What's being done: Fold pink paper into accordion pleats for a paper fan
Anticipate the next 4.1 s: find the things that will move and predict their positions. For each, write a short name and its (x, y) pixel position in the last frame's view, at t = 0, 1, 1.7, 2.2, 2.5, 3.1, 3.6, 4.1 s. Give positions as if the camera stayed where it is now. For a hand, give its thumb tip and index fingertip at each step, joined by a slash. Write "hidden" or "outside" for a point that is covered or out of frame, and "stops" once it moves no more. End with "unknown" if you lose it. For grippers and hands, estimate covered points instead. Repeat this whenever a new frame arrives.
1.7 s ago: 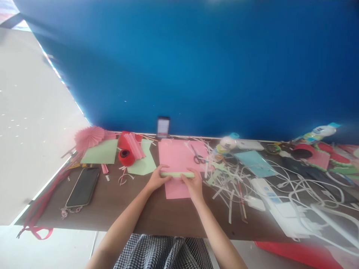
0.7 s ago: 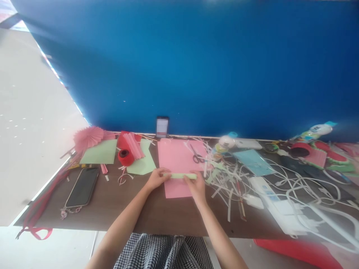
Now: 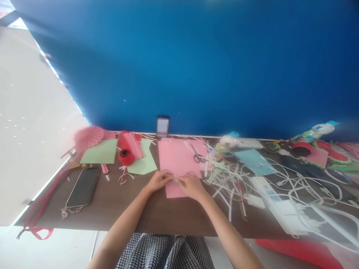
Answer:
light green paper strip: (176, 179) (178, 176) (174, 178) (177, 179) (178, 178) (180, 167) (178, 167) (175, 167)
left hand: (173, 178)/(173, 175) (167, 172)/(167, 171) (169, 177)/(171, 174) (167, 176)/(169, 174) (171, 177)/(174, 175) (170, 171)/(173, 172) (170, 169)/(173, 171) (170, 171)/(170, 167)
right hand: (181, 180)/(180, 185) (193, 175)/(191, 171) (180, 177)/(178, 181) (186, 179)/(185, 183) (185, 176)/(183, 179) (175, 167)/(176, 167) (176, 168)/(178, 166) (177, 168)/(179, 166)

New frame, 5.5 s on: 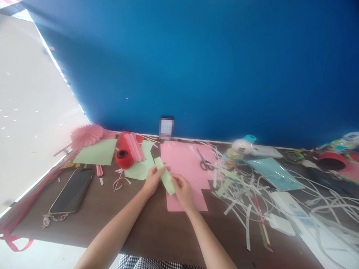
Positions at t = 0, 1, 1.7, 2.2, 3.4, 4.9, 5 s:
light green paper strip: (165, 176) (166, 174) (171, 190) (170, 179) (170, 180) (175, 176) (175, 176)
left hand: (164, 167)/(166, 165) (158, 162)/(158, 161) (168, 168)/(171, 169) (171, 160)/(172, 164) (170, 161)/(171, 164) (171, 159)/(172, 160) (171, 160)/(172, 160)
right hand: (173, 178)/(171, 175) (182, 175)/(182, 172) (172, 168)/(170, 169) (174, 161)/(173, 162) stops

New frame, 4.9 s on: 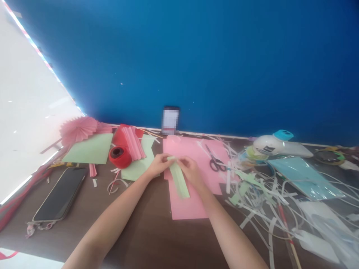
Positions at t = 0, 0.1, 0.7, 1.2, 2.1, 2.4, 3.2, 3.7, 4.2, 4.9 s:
light green paper strip: (179, 179) (179, 179) (180, 177) (180, 174) (177, 173) (177, 174) (175, 172) stops
left hand: (175, 159)/(176, 159) (175, 159)/(176, 159) (174, 158)/(176, 159) (175, 160)/(175, 157) (175, 161)/(175, 159) (174, 160)/(174, 158) (174, 160)/(173, 157) (174, 161)/(169, 157) stops

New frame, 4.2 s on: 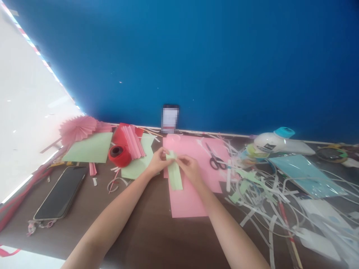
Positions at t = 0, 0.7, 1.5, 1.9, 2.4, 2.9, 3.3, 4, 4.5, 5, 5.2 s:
light green paper strip: (174, 172) (175, 171) (174, 169) (174, 167) (175, 166) stops

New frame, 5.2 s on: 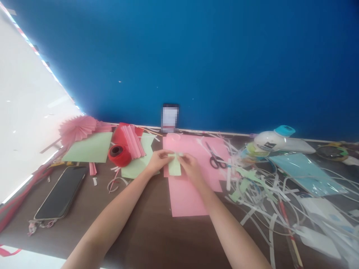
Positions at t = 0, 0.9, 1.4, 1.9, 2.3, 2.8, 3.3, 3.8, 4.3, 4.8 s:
left hand: (174, 158)/(174, 154) (173, 156)/(172, 152) (173, 156)/(173, 154) (174, 157)/(173, 153) (175, 159)/(173, 152) (174, 159)/(170, 153) (174, 159)/(166, 154) (174, 159)/(173, 155) stops

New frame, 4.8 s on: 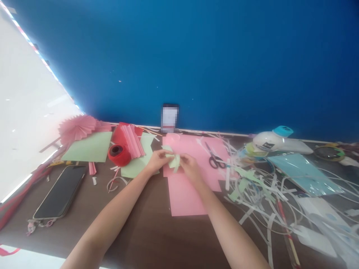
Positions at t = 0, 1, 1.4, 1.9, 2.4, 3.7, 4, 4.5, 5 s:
light green paper strip: (173, 159) (172, 158) (173, 158) (173, 157) (172, 156) (176, 161) (174, 171) (172, 176) (173, 179)
left hand: (174, 157)/(173, 154) (173, 158)/(173, 154) (173, 157)/(172, 153) (174, 158)/(173, 150) (173, 157)/(172, 149) (178, 168)/(176, 147) (173, 155)/(174, 160) stops

